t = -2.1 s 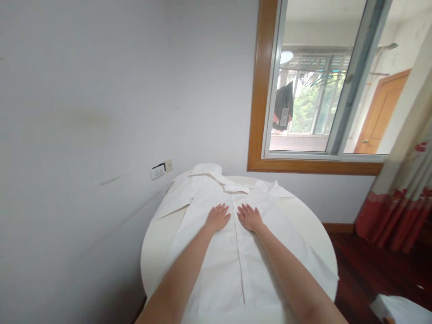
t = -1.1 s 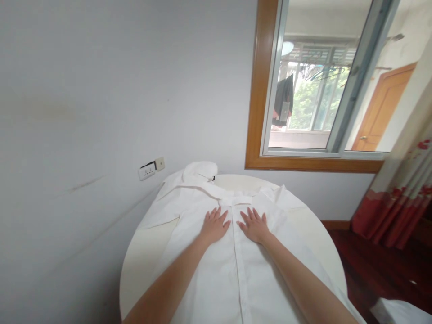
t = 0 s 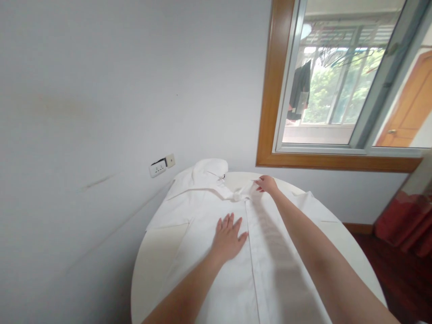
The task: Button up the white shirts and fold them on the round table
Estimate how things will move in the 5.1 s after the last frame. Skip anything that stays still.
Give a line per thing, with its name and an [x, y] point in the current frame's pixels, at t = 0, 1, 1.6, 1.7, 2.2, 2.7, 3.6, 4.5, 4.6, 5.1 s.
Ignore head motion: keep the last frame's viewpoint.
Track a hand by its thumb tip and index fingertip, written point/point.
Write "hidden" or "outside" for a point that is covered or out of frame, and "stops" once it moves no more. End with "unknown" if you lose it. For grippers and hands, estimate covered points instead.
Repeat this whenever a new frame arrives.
white long-sleeved shirt: [250, 248] [248, 242] [248, 242] [248, 243] [249, 247] [248, 259] [253, 260] [258, 258] [260, 258] [254, 270]
left hand: [246, 234]/[241, 219] [227, 195]/[233, 190] [171, 202]/[173, 195] [169, 202]/[172, 199] [161, 191]/[161, 194] [172, 173]/[167, 178] [240, 220]/[242, 220] [199, 227]/[203, 225] [198, 227]/[201, 225] [189, 221]/[191, 220]
right hand: [257, 181]/[257, 181] [247, 201]/[250, 193] [248, 203]/[250, 196] [248, 203]/[250, 196] [248, 203]/[250, 196] [229, 213]/[223, 207] unknown

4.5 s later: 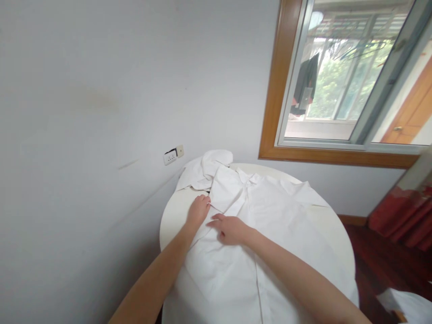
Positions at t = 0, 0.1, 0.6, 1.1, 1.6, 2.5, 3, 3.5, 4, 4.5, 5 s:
white long-sleeved shirt: [257, 229] [258, 229] [253, 237] [254, 240] [255, 237] [254, 240] [254, 238] [254, 239] [255, 240] [257, 244] [253, 247]
left hand: [208, 204]/[211, 203] [208, 204]/[210, 203] [199, 200]/[201, 199] [199, 202]/[201, 199] [199, 202]/[202, 199] [204, 202]/[205, 198] [226, 200]/[232, 196] [224, 198]/[227, 191] [231, 212]/[232, 203] [233, 211]/[234, 204] [242, 218]/[233, 203]
right hand: [219, 236]/[207, 226] [220, 233]/[211, 227] [287, 209]/[283, 205] [300, 222]/[296, 223] [315, 216]/[318, 218] [279, 226]/[283, 230] [274, 229]/[274, 227] [283, 253]/[277, 235] [306, 261]/[318, 266] [322, 270]/[326, 269] [257, 231]/[251, 221]

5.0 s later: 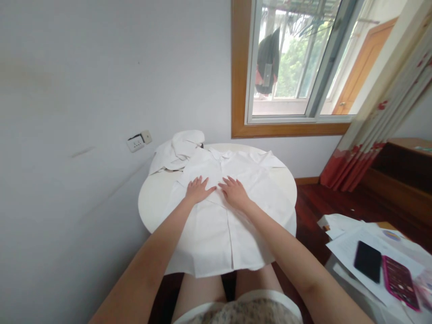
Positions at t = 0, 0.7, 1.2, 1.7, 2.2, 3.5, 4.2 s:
white long-sleeved shirt: [226, 209] [226, 209] [226, 209] [222, 199] [223, 197] [226, 197] [225, 189]
left hand: [215, 188]/[207, 178] [200, 182]/[196, 176] [196, 168]/[201, 161] [193, 151]/[190, 154] [191, 149]/[185, 150] [206, 180]/[206, 173] [253, 173]/[252, 167]
right hand: [226, 192]/[222, 187] [241, 215]/[237, 202] [227, 203]/[222, 192] [219, 203]/[213, 192] [214, 198]/[208, 188] [265, 156]/[265, 153] [269, 143]/[272, 147]

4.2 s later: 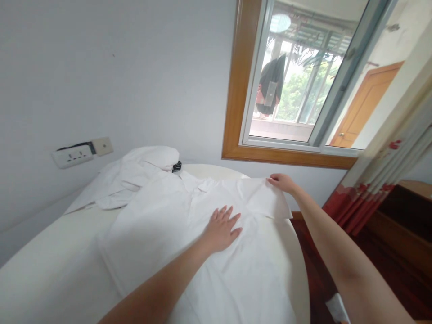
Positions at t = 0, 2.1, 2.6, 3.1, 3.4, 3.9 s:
white long-sleeved shirt: [196, 243] [188, 293] [175, 294] [162, 312] [164, 313] [165, 310]
left hand: [240, 229]/[240, 215] [223, 195]/[229, 190] [162, 240]/[162, 258] [150, 283]/[160, 267] [121, 315]/[131, 303] outside/[128, 311]

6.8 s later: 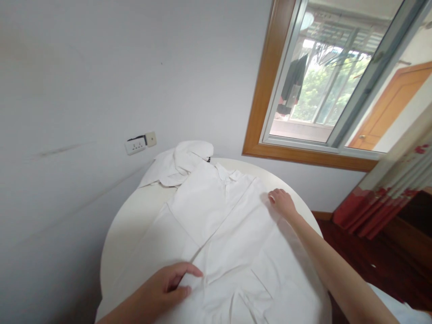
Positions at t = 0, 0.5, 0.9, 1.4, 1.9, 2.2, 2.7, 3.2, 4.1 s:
white long-sleeved shirt: [221, 248] [220, 247] [220, 247] [220, 247] [220, 247] [220, 247] [220, 247] [220, 247] [221, 228]
left hand: [191, 289]/[198, 278] [194, 268]/[200, 259] [222, 251]/[231, 232] [221, 253]/[230, 231] [234, 232]/[239, 217] [234, 232]/[238, 218] [233, 231]/[238, 219] [223, 204]/[226, 196] [199, 163]/[197, 165]
right hand: [270, 198]/[268, 196] [245, 223]/[243, 209] [241, 235]/[237, 217] [247, 218]/[246, 204] [251, 210]/[253, 201] [253, 209]/[254, 201] unknown

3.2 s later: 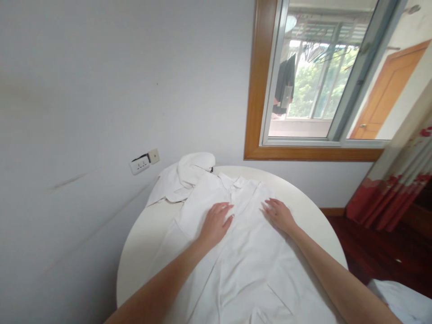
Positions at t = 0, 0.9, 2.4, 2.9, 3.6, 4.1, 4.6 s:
white long-sleeved shirt: [235, 254] [232, 238] [242, 251] stops
left hand: [231, 215]/[233, 205] [203, 175]/[202, 177] [192, 200]/[187, 202] [188, 195]/[183, 192] [213, 212]/[217, 203] [208, 212]/[212, 203] [176, 306]/[191, 282]
right hand: [267, 208]/[266, 202] [265, 179]/[266, 181] [280, 186]/[281, 183] [274, 183]/[274, 180] [250, 203]/[247, 195] [270, 199]/[267, 193] [317, 275]/[300, 260]

